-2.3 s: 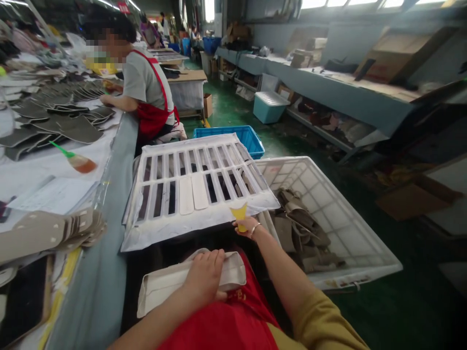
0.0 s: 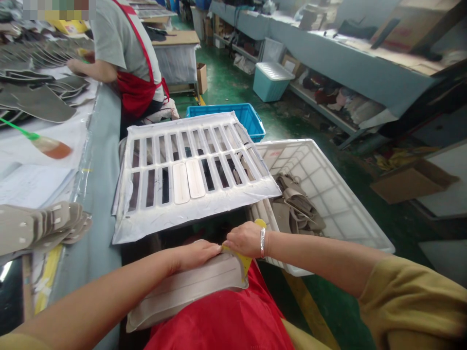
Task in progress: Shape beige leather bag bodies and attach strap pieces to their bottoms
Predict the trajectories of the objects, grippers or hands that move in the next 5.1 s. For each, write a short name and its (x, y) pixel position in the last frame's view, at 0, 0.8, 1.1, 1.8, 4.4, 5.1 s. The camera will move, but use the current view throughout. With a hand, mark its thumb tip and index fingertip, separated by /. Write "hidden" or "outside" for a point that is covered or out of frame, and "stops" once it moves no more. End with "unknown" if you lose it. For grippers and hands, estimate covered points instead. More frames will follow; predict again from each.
beige leather bag body: (190, 288) (194, 280) (193, 282) (185, 298) (176, 290) (175, 303)
yellow plastic scraper: (244, 253) (217, 250) (236, 228) (258, 281) (227, 264) (204, 263)
left hand: (223, 247)/(220, 264) (191, 284)/(187, 249) (201, 298)/(185, 249) (238, 285)/(239, 246) (234, 289)/(228, 258) (190, 300)/(189, 268)
right hand: (224, 243)/(233, 244) (186, 258)/(196, 250) (222, 221)/(225, 219) (249, 258)/(254, 263) (228, 240)/(223, 254) (187, 237)/(194, 254)

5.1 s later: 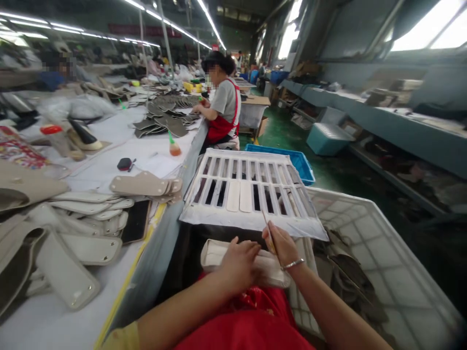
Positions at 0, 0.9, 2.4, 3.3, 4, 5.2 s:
yellow plastic scraper: (274, 243) (217, 224) (254, 284) (200, 293) (206, 283) (210, 283)
left hand: (257, 266)/(258, 246) (205, 234)/(208, 241) (196, 236)/(214, 237) (188, 241)/(210, 240) (207, 236)/(215, 238) (229, 232)/(225, 235)
right hand: (269, 220)/(264, 237) (201, 237)/(205, 235) (248, 272)/(254, 282) (209, 277)/(206, 285) (214, 269)/(209, 279) (220, 269)/(214, 282)

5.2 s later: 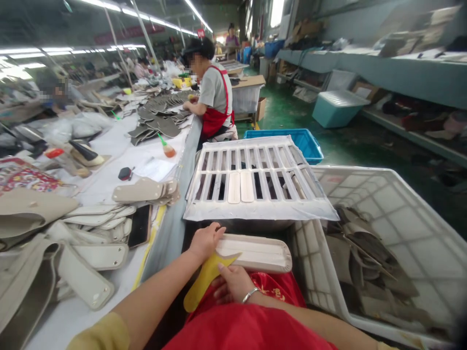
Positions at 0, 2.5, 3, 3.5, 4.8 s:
beige leather bag body: (250, 254) hidden hidden (206, 243) hidden
beige studded leather base piece: (84, 276) (82, 268) (28, 279) (38, 255) hidden
cream studded leather base piece: (101, 257) (101, 257) hidden hidden (101, 222)
left hand: (222, 226)/(220, 229) (102, 289)/(76, 280) outside/(6, 286) (11, 261)/(18, 255) unknown

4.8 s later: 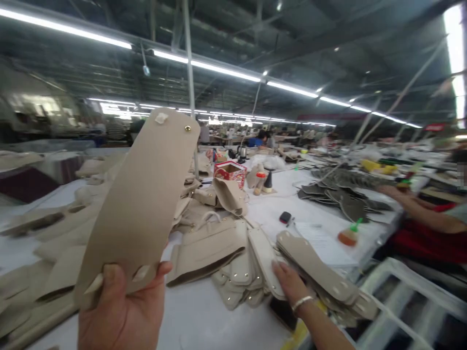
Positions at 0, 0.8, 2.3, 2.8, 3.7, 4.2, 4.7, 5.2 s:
beige studded leather base piece: (140, 204) outside hidden hidden hidden hidden hidden hidden
cream studded leather base piece: (267, 261) (268, 277) stops
right hand: (267, 272)/(266, 270) outside unknown

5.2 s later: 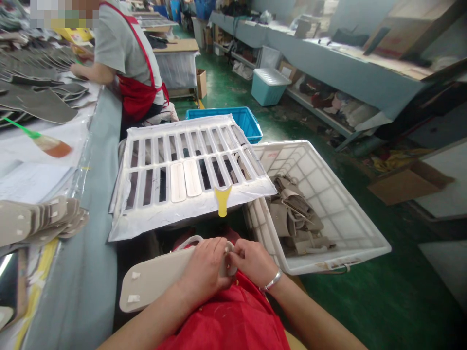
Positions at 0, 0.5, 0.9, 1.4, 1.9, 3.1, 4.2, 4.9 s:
beige leather bag body: (181, 252) (199, 245) (203, 261) (206, 267) (209, 265) (199, 260) (196, 263) (195, 255)
beige studded leather base piece: (177, 276) (187, 272) (173, 274) (165, 275) (166, 276) (177, 271) (170, 279) (167, 275)
left hand: (228, 273)/(230, 249) (177, 274)/(164, 244) (114, 289)/(111, 300) (117, 284)/(111, 297) (117, 287)/(111, 286) (160, 303)/(166, 259) (167, 274)/(161, 262) (150, 264)/(154, 255)
right hand: (234, 255)/(239, 261) (228, 251)/(236, 248) (140, 321)/(135, 265) (134, 308)/(133, 263) (132, 309)/(132, 264) (193, 295)/(190, 251) (185, 259)/(196, 253) (178, 256)/(191, 248)

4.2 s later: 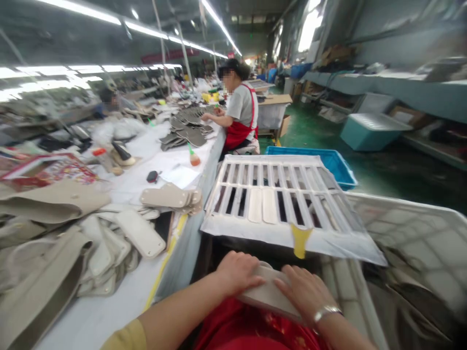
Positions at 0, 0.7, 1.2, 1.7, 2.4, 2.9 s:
beige leather bag body: (264, 292) (262, 288) (264, 293) (264, 293) (267, 301) (268, 296)
left hand: (268, 282)/(258, 269) (255, 265)/(253, 259) (237, 284)/(233, 256) (237, 279)/(232, 256) (232, 288)/(228, 258) (234, 266)/(236, 258)
right hand: (280, 278)/(286, 280) (275, 272)/(282, 271) (250, 295)/(253, 263) (244, 289)/(253, 263) (241, 270)/(254, 266) (245, 257)/(255, 264)

